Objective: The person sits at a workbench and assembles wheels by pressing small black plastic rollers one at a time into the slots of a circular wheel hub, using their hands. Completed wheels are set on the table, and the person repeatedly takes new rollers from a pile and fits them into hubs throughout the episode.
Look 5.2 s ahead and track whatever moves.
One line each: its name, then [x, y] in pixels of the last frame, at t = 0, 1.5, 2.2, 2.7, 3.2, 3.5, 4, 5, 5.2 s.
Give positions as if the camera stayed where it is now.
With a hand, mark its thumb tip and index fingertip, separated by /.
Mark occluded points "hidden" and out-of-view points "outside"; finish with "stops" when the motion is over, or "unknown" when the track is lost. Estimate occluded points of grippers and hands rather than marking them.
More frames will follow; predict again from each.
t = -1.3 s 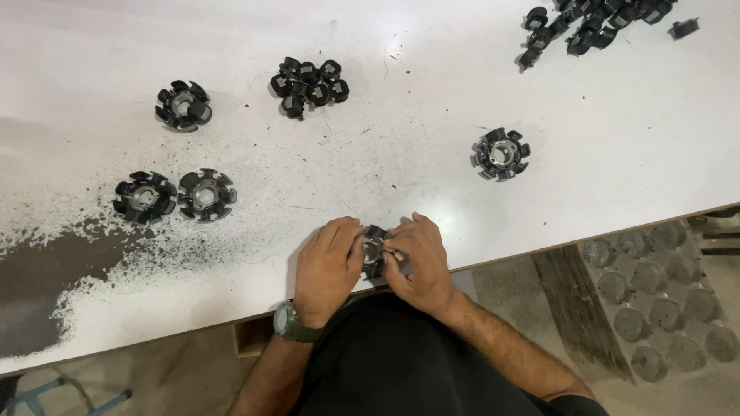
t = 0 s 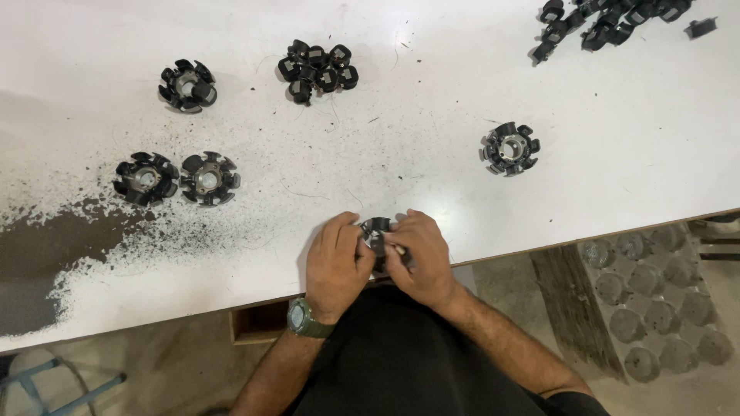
black wheel hub with metal center: [377, 245] [398, 299] [412, 230] [472, 181] stops
black wheel hub with metal center: [209, 179] [209, 179] [209, 179] [309, 208] [380, 247] [379, 248] [383, 248] stops
small blade with taped handle: [398, 248] [432, 215] [432, 236] [493, 187] [418, 239] [408, 239] [411, 255] stops
left hand: [366, 239]/[358, 227] [415, 349]/[383, 231] [303, 201]/[249, 161] [328, 230]/[291, 171] [372, 264]/[365, 227] [370, 234]/[362, 228] [384, 249]/[376, 241] stops
right hand: [390, 247]/[392, 235] [435, 222]/[443, 209] [425, 235]/[429, 224] [483, 186]/[490, 176] [412, 241]/[418, 228] [400, 242]/[403, 228] [403, 255]/[407, 245] [400, 252]/[398, 241] [401, 252]/[400, 240]

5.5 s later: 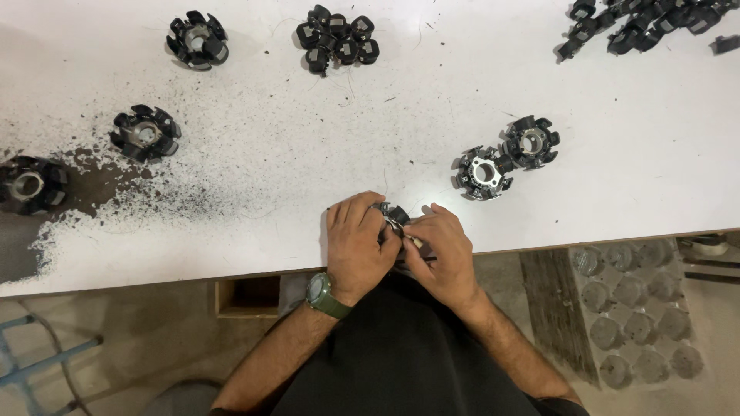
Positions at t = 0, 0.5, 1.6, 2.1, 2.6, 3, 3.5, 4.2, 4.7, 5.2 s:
black wheel hub with metal center: [392, 230] [392, 230] [390, 233] [388, 235] [389, 238] [388, 238] [387, 235] [402, 232] [492, 171] [547, 133]
small blade with taped handle: [413, 240] [411, 237] [412, 236] [408, 239] [408, 243] [403, 242] [440, 216] [493, 179] [573, 189] [578, 192]
left hand: [387, 229]/[382, 225] [386, 228]/[380, 225] [378, 222]/[379, 210] [376, 228]/[378, 216] [373, 233]/[372, 225] [374, 232]/[373, 225] [373, 231]/[372, 221] [416, 263]/[413, 200] [495, 204]/[507, 146] [544, 169]/[569, 109]
right hand: [406, 241]/[408, 229] [406, 238]/[405, 227] [404, 235]/[408, 225] [398, 238]/[401, 226] [397, 242]/[401, 232] [393, 241]/[395, 231] [399, 235]/[399, 222] [488, 191]/[490, 185] [572, 196]/[581, 191] [576, 202]/[585, 199]

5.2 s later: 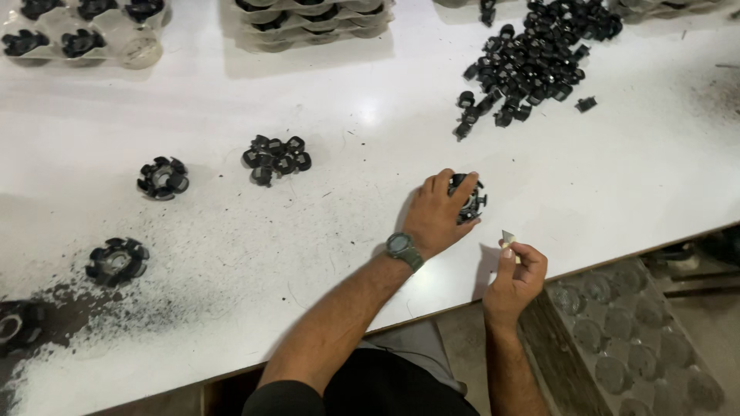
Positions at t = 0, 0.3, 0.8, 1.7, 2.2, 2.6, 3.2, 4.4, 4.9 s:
black wheel hub with metal center: [116, 261] [116, 261] [116, 261] [313, 291] [349, 317] [346, 317] [350, 315] [356, 312] [354, 311]
small blade with taped handle: [508, 240] [520, 238] [444, 258] [396, 275] [385, 312] [381, 309] [378, 322] [379, 321] [375, 316]
left hand: [475, 226]/[476, 176] [452, 258]/[444, 203] [219, 327]/[180, 295] [328, 320]/[294, 263] [354, 327]/[336, 302] [330, 305]/[324, 296] [350, 316]/[346, 305] [353, 310]/[347, 307] [350, 308]/[343, 306]
right hand: [509, 250]/[516, 245] [521, 247]/[528, 243] [450, 272]/[452, 267] [400, 285]/[401, 278] [378, 310]/[381, 296] [371, 309]/[374, 297] [372, 323]/[371, 313] [374, 321]/[370, 310] [372, 317]/[370, 307]

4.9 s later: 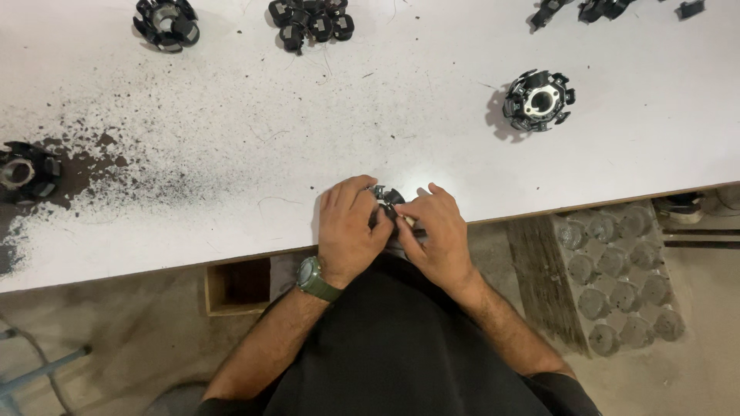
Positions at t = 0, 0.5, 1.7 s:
left hand: [378, 209]/[372, 205] [375, 207]/[375, 184] [366, 209]/[366, 197]

